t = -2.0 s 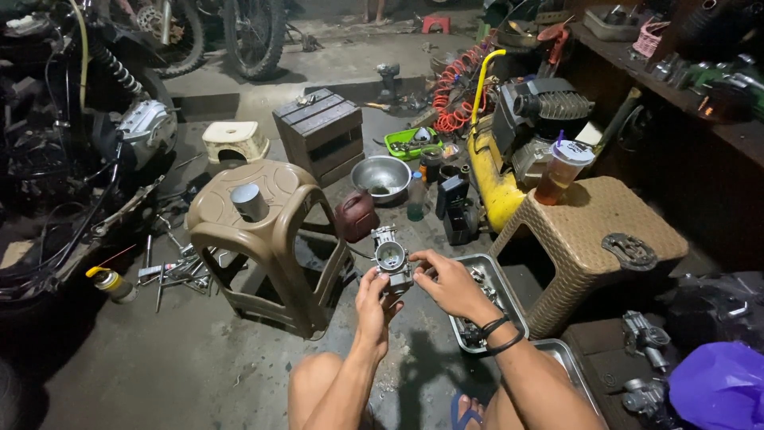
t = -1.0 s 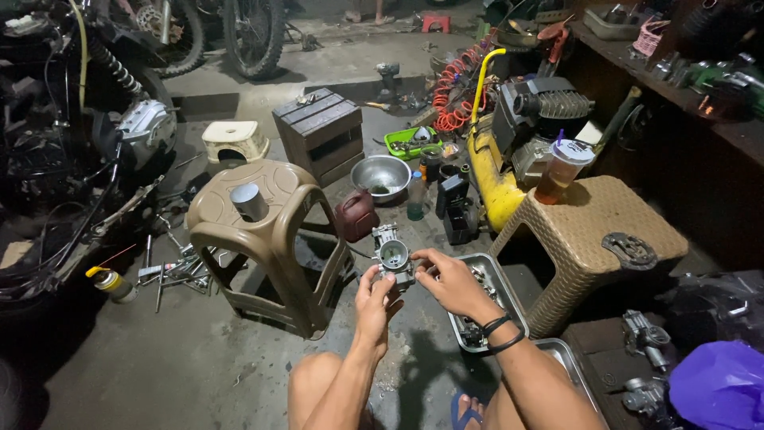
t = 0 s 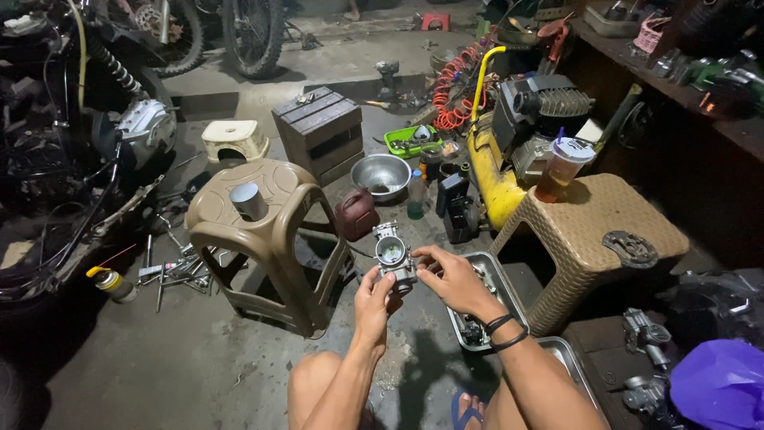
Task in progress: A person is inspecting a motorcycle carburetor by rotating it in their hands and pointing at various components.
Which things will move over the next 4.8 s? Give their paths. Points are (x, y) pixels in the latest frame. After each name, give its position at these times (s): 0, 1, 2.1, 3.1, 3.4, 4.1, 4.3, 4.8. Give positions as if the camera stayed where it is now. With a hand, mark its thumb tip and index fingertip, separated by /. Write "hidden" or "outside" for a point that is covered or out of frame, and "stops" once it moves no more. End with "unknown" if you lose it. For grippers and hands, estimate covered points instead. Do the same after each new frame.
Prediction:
silver motorcycle carburetor: (393, 256) (395, 254) (405, 250) (407, 251) (404, 251) (409, 249) (407, 249) (401, 257)
left hand: (389, 277)/(385, 265) (393, 279)/(385, 266) (401, 279)/(389, 264) (401, 282)/(388, 267) (405, 284)/(388, 266) (423, 287)/(422, 269) (425, 293)/(424, 274) (416, 286)/(418, 277)
right hand: (422, 274)/(415, 257) (425, 272)/(417, 255) (408, 276)/(412, 251) (408, 273)/(415, 250) (405, 272)/(413, 251) (425, 252)/(417, 250) (422, 256)/(416, 259) (408, 267)/(414, 264)

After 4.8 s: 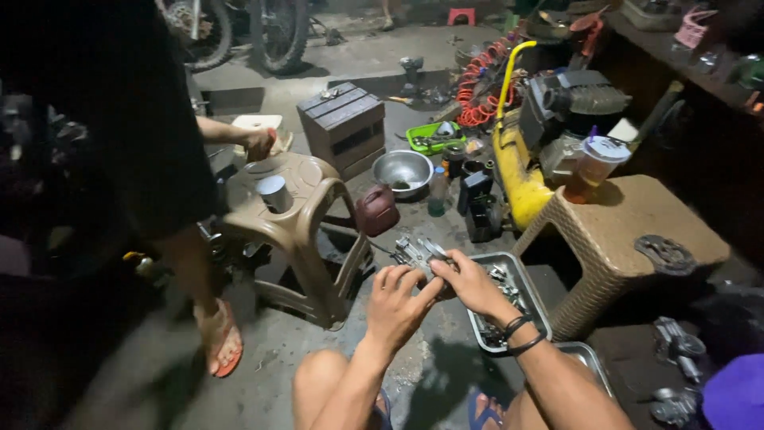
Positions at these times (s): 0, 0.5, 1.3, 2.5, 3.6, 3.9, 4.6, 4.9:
silver motorcycle carburetor: (421, 256) (399, 246) (371, 261) (353, 267) (378, 248) (376, 250) (370, 257) (356, 267)
left hand: (436, 285)/(439, 276) (407, 269)/(416, 259) (392, 286)/(385, 263) (357, 288)/(362, 272) (381, 275)/(367, 258) (391, 281)/(377, 260) (390, 292)/(376, 266) (357, 270)/(362, 261)
right hand: (428, 266)/(433, 263) (423, 251)/(416, 254) (385, 258)/(385, 270) (381, 261)/(376, 270) (402, 250)/(394, 245) (400, 257)/(390, 245) (391, 275)/(385, 244) (365, 289)/(372, 246)

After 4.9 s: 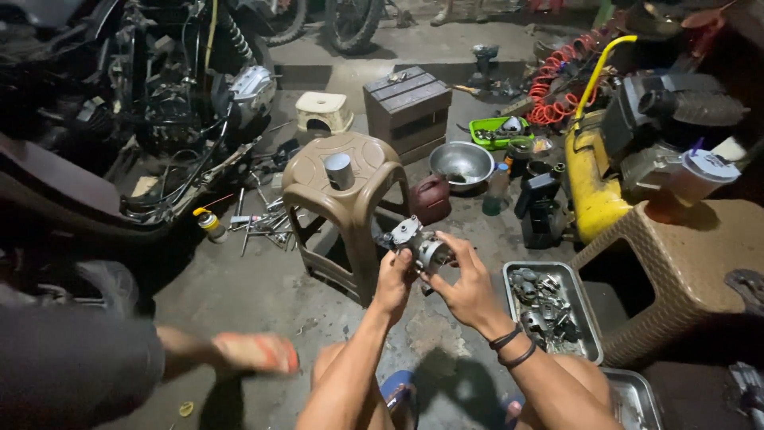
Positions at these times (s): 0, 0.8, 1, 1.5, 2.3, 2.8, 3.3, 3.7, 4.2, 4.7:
silver motorcycle carburetor: (419, 247) (442, 264) (446, 269) (426, 263) (416, 265) (413, 263) (419, 248) (416, 257) (413, 263) (430, 243)
left hand: (421, 250)/(424, 243) (409, 237)/(472, 238) (414, 239)/(481, 249) (397, 238)/(462, 242) (389, 238)/(456, 246) (385, 236)/(454, 241) (390, 227)/(446, 227) (388, 232)/(444, 238) (383, 234)/(455, 247) (401, 225)/(436, 225)
right hand: (426, 270)/(438, 229) (501, 245)/(495, 229) (507, 249)/(500, 234) (498, 253)/(497, 242) (489, 257)/(487, 247) (489, 259)/(486, 249) (488, 260)/(485, 250) (491, 262)/(485, 254) (491, 261)/(485, 254) (496, 252)/(492, 244)

